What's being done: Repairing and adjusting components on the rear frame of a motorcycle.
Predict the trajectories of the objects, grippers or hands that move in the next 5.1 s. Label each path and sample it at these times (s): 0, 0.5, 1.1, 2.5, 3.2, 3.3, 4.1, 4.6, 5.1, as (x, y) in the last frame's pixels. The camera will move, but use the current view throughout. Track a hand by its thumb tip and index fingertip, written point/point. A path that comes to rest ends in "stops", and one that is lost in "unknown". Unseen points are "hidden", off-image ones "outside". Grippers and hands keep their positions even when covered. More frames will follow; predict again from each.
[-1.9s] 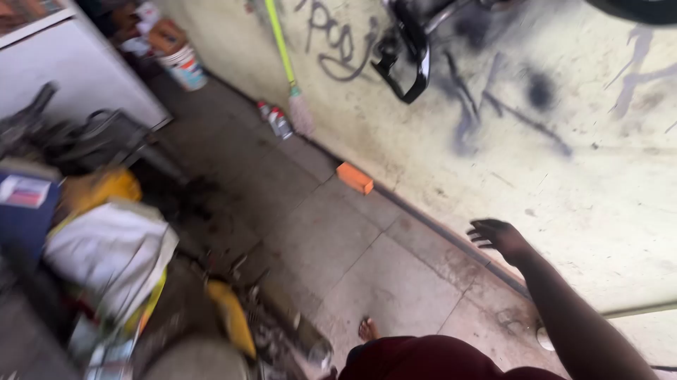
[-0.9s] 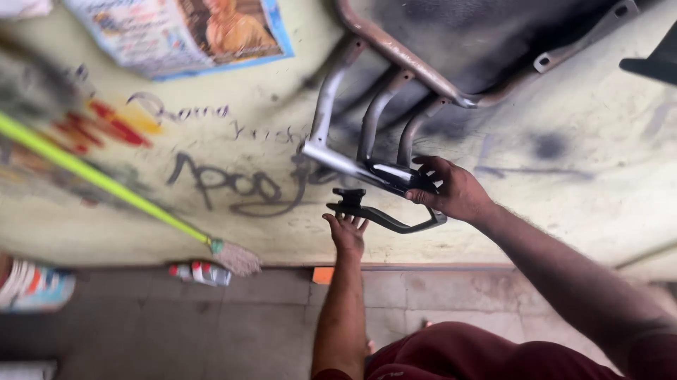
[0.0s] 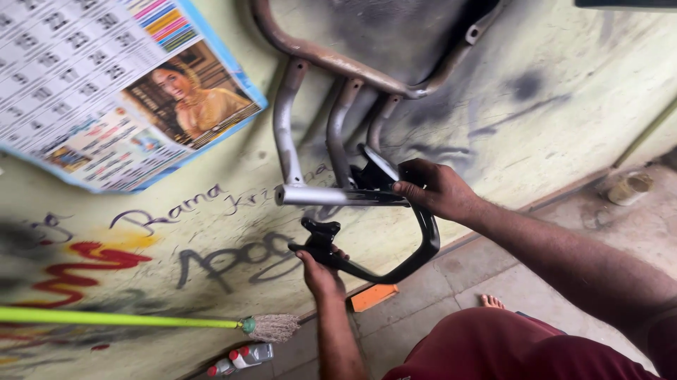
black motorcycle grab rail: (407, 264) (386, 272) (400, 263) outside hidden hidden hidden hidden hidden
left hand: (295, 254)/(321, 238) (261, 224)/(282, 214) (279, 208)/(297, 198) outside outside outside unknown
right hand: (396, 190)/(402, 172) (402, 160)/(402, 155) (433, 165)/(427, 158) outside unknown

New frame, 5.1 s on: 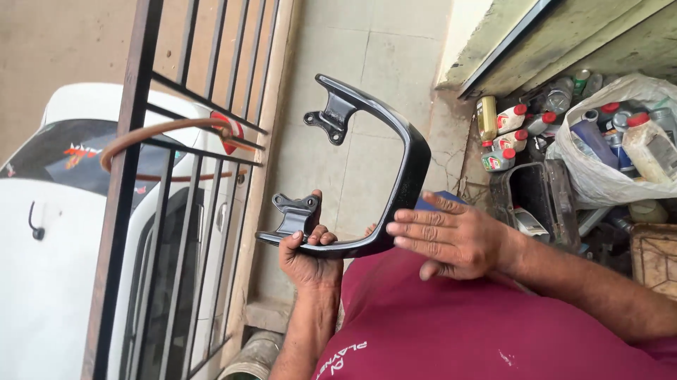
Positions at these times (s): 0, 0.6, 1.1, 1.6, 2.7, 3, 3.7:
black motorcycle grab rail: (408, 188) outside outside outside outside outside outside
left hand: (300, 233)/(306, 197) outside outside outside outside outside outside
right hand: (421, 276)/(398, 235) outside outside outside outside outside outside

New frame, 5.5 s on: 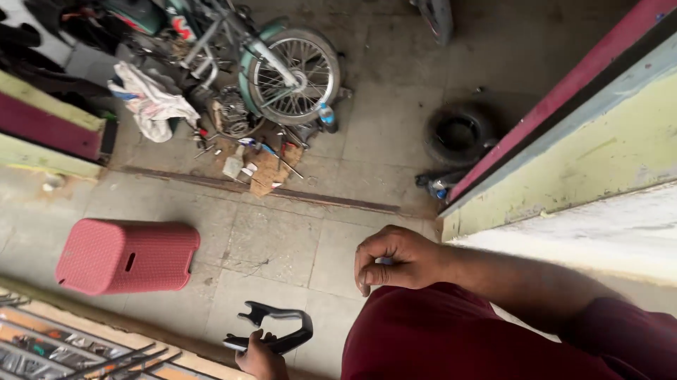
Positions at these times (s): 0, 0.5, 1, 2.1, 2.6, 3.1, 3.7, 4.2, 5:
black motorcycle grab rail: (303, 327) (286, 248) (273, 189) (378, 17) outside outside outside outside outside
right hand: (363, 287)/(362, 291) (385, 67)/(382, 97) unknown

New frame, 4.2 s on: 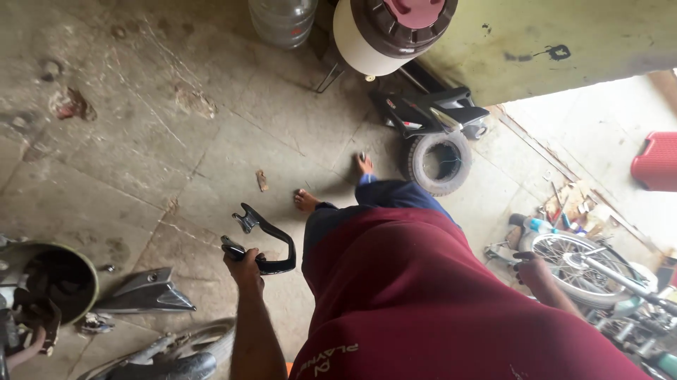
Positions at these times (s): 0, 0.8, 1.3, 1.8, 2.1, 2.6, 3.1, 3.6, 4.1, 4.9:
black motorcycle grab rail: (288, 253) (324, 291) (389, 272) (442, 231) (423, 271) outside outside outside outside outside
left hand: (256, 249)/(234, 244) (294, 296)/(275, 308) (391, 257)/(387, 263) (444, 225)/(450, 234) (427, 288)/(431, 290) outside outside outside outside outside
right hand: (520, 264)/(512, 255) (420, 84)/(416, 82) unknown

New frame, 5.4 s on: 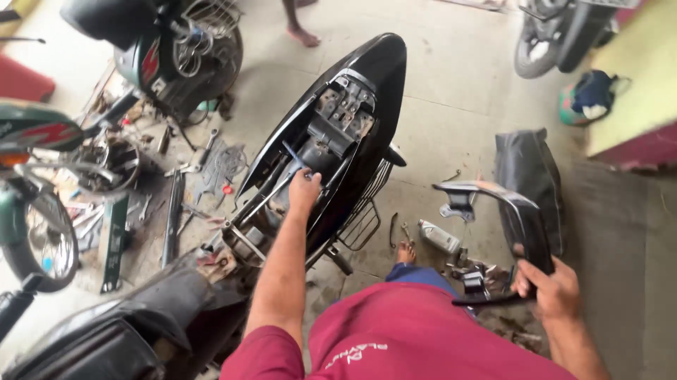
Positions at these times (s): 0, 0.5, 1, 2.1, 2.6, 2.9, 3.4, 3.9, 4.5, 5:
black motorcycle grab rail: (534, 237) (434, 66) (377, 60) (381, 51) stops
small metal bolt: hidden hidden hidden hidden hidden hidden hidden hidden (321, 141) (343, 126)
left hand: (319, 172)/(308, 167) (327, 169)/(312, 166) (331, 169)/(319, 166) (332, 133)/(326, 132) (331, 137)/(329, 131) (338, 145)/(337, 133) (344, 149)/(342, 147) (342, 152)/(342, 151) (328, 151)/(326, 147) (344, 128)/(343, 121)
right hand: (524, 261)/(518, 249) (436, 80)/(432, 86) (376, 58)/(374, 65) (386, 60)/(378, 63) (391, 63)/(385, 63) (390, 62)/(383, 61) stops

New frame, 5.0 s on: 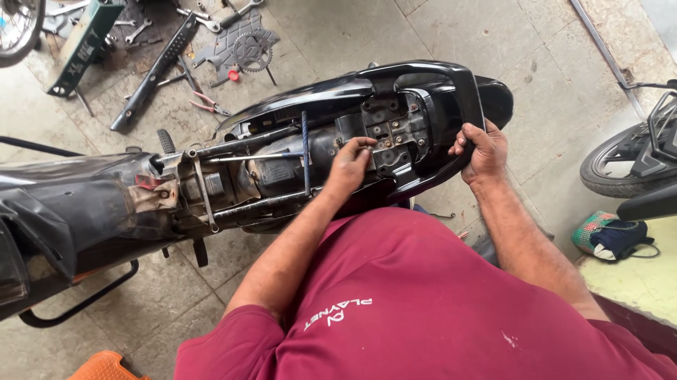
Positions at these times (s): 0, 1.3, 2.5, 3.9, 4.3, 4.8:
small metal bolt: (369, 149) (415, 149) hidden hidden hidden (404, 155)
left hand: (369, 151)/(373, 143) (401, 163)/(415, 145) (402, 161)/(407, 145) (399, 161)/(405, 152) (401, 162)/(409, 151) (342, 152)/(338, 145)

